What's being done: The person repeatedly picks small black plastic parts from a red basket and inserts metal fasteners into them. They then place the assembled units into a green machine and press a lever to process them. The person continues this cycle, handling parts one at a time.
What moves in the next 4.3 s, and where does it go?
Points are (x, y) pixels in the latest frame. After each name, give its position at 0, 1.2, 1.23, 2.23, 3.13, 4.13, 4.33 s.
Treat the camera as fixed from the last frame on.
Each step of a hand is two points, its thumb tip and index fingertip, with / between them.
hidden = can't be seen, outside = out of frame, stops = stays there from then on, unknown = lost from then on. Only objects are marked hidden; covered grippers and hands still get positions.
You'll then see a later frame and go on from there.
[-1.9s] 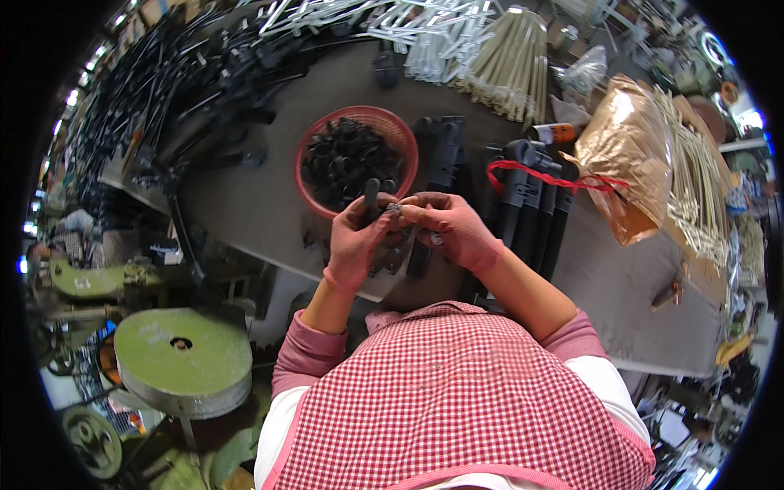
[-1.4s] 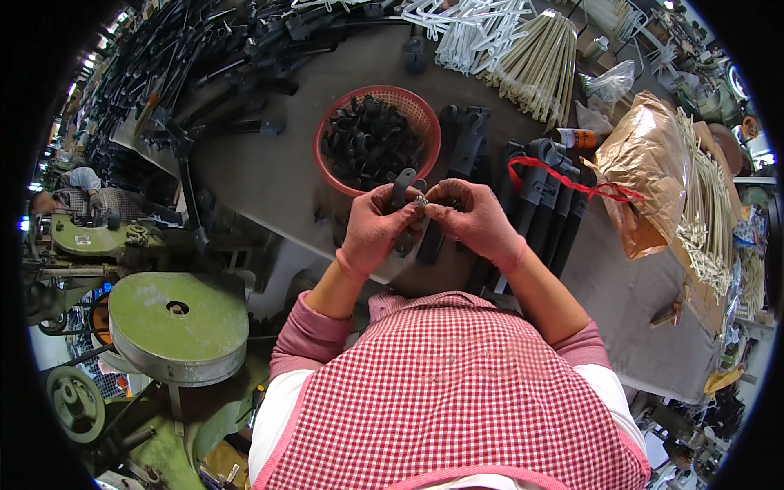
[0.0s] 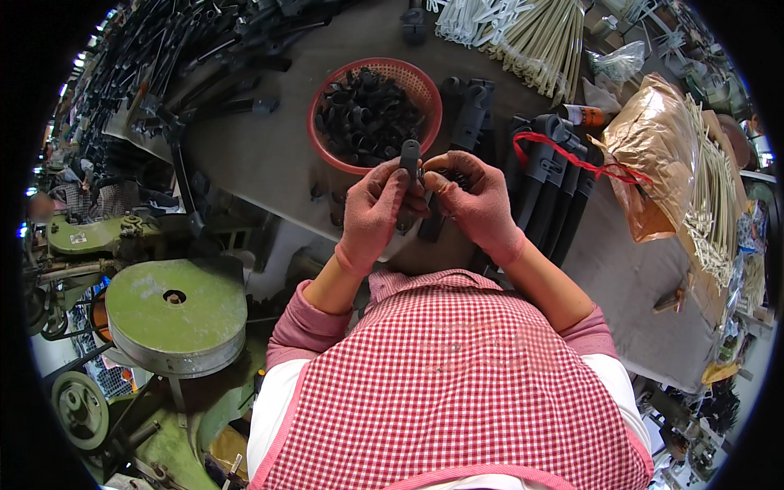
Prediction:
black plastic clip: hidden hidden hidden (411, 178) (311, 200) (306, 206) (306, 206)
black plastic clip: hidden hidden hidden hidden hidden (425, 151) (433, 170)
left hand: (403, 174)/(417, 164) (376, 147)/(366, 146) (376, 147)/(366, 146) (400, 188)/(407, 181) (317, 197)/(310, 189) (442, 174)/(434, 159) (446, 187)/(441, 173)
right hand: (429, 175)/(425, 169) (478, 185)/(464, 183) (477, 184)/(463, 182) (424, 191)/(418, 182) (466, 200)/(459, 208) (450, 157)/(437, 152) (447, 161)/(436, 158)

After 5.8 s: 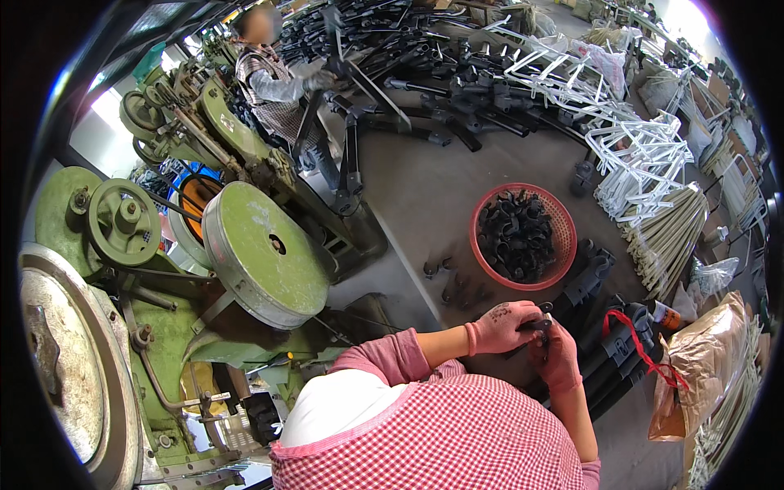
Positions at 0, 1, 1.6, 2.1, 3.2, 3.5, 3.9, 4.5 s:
black plastic clip: (539, 326) (530, 305) (503, 345) (484, 355) hidden hidden hidden hidden
black plastic clip: hidden hidden hidden hidden hidden hidden (515, 284) (530, 276)
left hand: (535, 335)/(538, 324) (528, 310)/(540, 314) (496, 342)/(500, 345) (474, 349)/(478, 348) (502, 268)/(495, 261) (516, 248)/(516, 249) (521, 299)/(528, 295) (524, 300)/(529, 290)
right hand: (552, 315)/(539, 318) (549, 315)/(543, 314) (510, 353)/(504, 350) (495, 355)/(487, 358) (538, 349)/(529, 349) (545, 339)/(538, 339) (531, 295)/(521, 296) (542, 288)/(531, 295)

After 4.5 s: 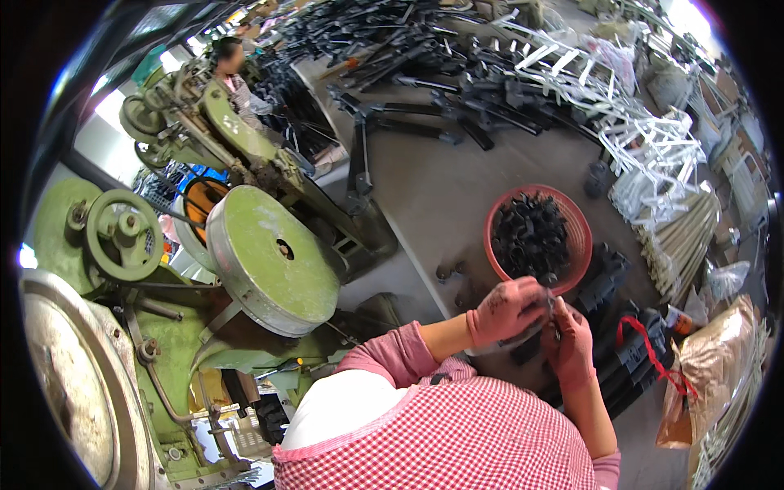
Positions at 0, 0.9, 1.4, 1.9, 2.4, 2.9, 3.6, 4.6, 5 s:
black plastic clip: (546, 285) (540, 316) (495, 348) (489, 331) (485, 324) hidden hidden hidden hidden
black plastic clip: hidden hidden hidden hidden hidden (531, 252) (559, 291) (551, 298) (551, 287)
small metal spring: hidden hidden hidden hidden hidden (578, 332) (564, 312) (550, 323) (551, 320)
left hand: (540, 310)/(545, 300) (530, 314)/(532, 315) (485, 354)/(499, 339) (477, 337)/(489, 330) (489, 320)/(488, 310) (533, 259)/(524, 252) (556, 315)/(564, 299) (544, 319)/(551, 304) (547, 308)/(551, 297)
right hand: (559, 298)/(547, 305) (541, 319)/(538, 317) (503, 370)/(490, 356) (506, 360)/(497, 344) (543, 345)/(537, 345) (583, 336)/(575, 326) (573, 320)/(559, 321) (552, 336)/(545, 330) (561, 326)/(559, 320)

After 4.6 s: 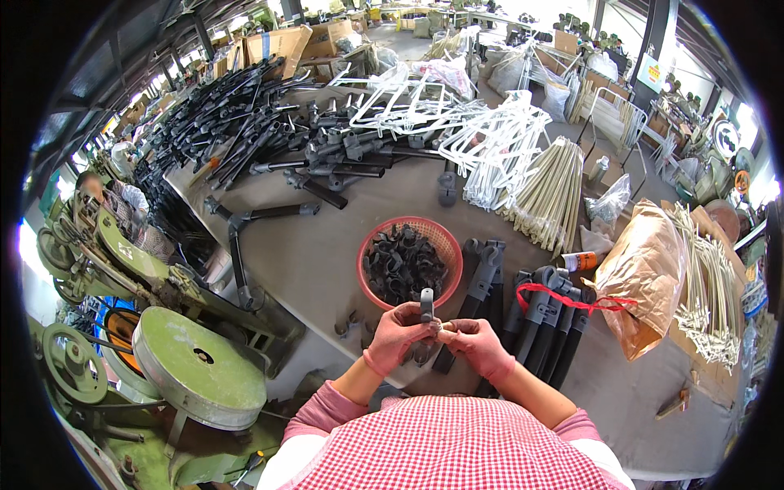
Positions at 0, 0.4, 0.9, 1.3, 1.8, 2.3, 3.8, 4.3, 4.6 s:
black plastic clip: (426, 305) (425, 297) (457, 295) (479, 297) (457, 291) (431, 293) (373, 369) hidden hidden
small metal spring: (436, 325) (438, 322) (476, 308) (493, 306) hidden hidden hidden hidden hidden
small metal spring: hidden hidden hidden hidden hidden hidden hidden (468, 352) (471, 318)
left hand: (428, 324)/(430, 310) (430, 315)/(429, 304) (464, 310)/(461, 303) (479, 301)/(480, 303) (453, 297)/(456, 296) (425, 299)/(427, 295) (379, 363)/(379, 366) (413, 286)/(407, 278) (416, 274)/(418, 270)
right hand: (443, 334)/(437, 332) (449, 323)/(446, 319) (486, 310)/(478, 310) (502, 300)/(497, 304) (463, 294)/(462, 296) (435, 295)/(431, 296) (453, 363)/(448, 365) (472, 347)/(469, 349) (477, 321)/(475, 319)

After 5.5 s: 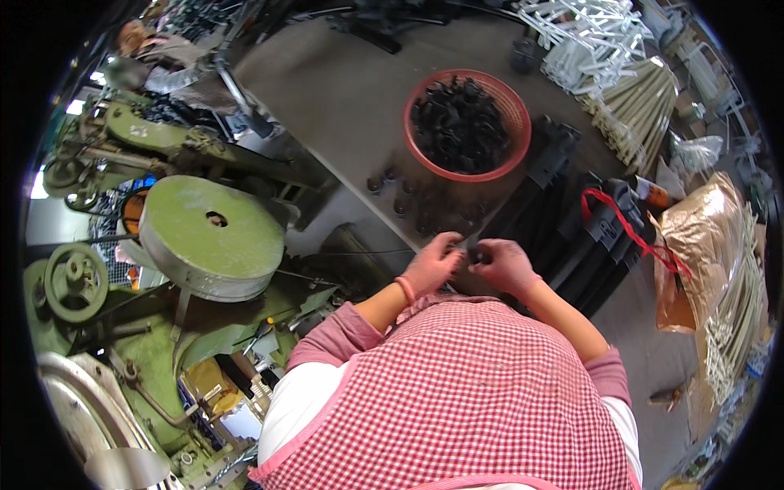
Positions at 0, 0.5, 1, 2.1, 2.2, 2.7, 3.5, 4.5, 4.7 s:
black plastic clip: hidden hidden hidden (501, 175) (504, 178) (507, 194) (509, 189) (517, 206) (509, 208)
small metal spring: hidden hidden (491, 252) (519, 193) (518, 194) (514, 208) (521, 210) stops
left hand: (458, 249)/(463, 237) (465, 173)/(464, 165) (468, 163)/(471, 147) (497, 185)/(505, 178) (499, 191)/(507, 181) (504, 205)/(505, 205) (505, 202)/(509, 197) (514, 219)/(519, 207) (513, 219)/(509, 213)
right hand: (474, 266)/(476, 253) (458, 255)/(463, 250) (500, 250)/(493, 246) (533, 203)/(521, 189) (530, 204)/(518, 191) (522, 224)/(526, 212) (527, 220)/(528, 214) (538, 218)/(530, 211) (525, 221)/(524, 214)

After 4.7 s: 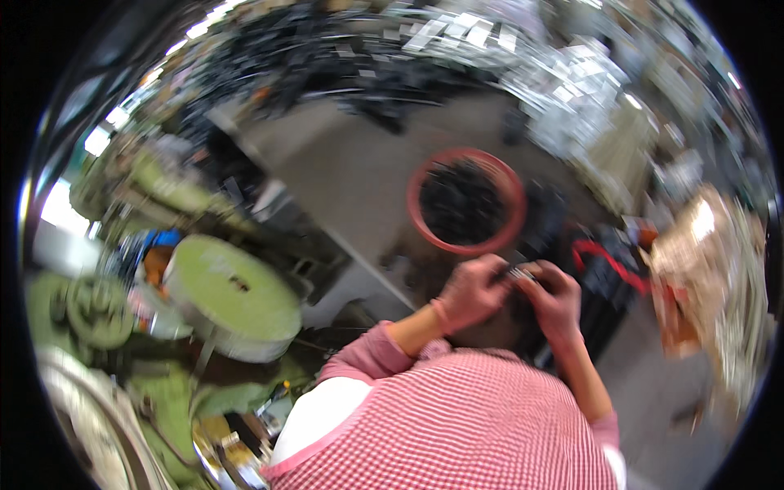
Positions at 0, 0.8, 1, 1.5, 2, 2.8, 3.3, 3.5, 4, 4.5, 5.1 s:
black plastic clip: (505, 269) (486, 243) (492, 251) (458, 296) (377, 234) stops
small metal spring: (521, 273) (500, 257) hidden hidden hidden hidden hidden hidden hidden hidden hidden
small metal spring: hidden hidden hidden hidden hidden hidden hidden (508, 263) (507, 269) (506, 279) (500, 270)
left hand: (511, 280)/(507, 275) (480, 253)/(497, 252) (481, 260)/(493, 246) (450, 302)/(457, 291) (384, 239)/(379, 236) (446, 208)/(443, 204) (512, 268)/(514, 258) (504, 267)/(505, 257) (502, 271)/(506, 260) (501, 280)/(507, 271) (496, 273)/(500, 266)
right hand: (521, 280)/(519, 274) (516, 260)/(509, 252) (505, 262)/(499, 254) (470, 312)/(464, 308) (508, 304)/(499, 301) (505, 305)/(502, 301) (525, 253)/(520, 251) (519, 259)/(515, 255) (518, 267)/(511, 264) (513, 285)/(506, 282) (504, 281)/(499, 275)

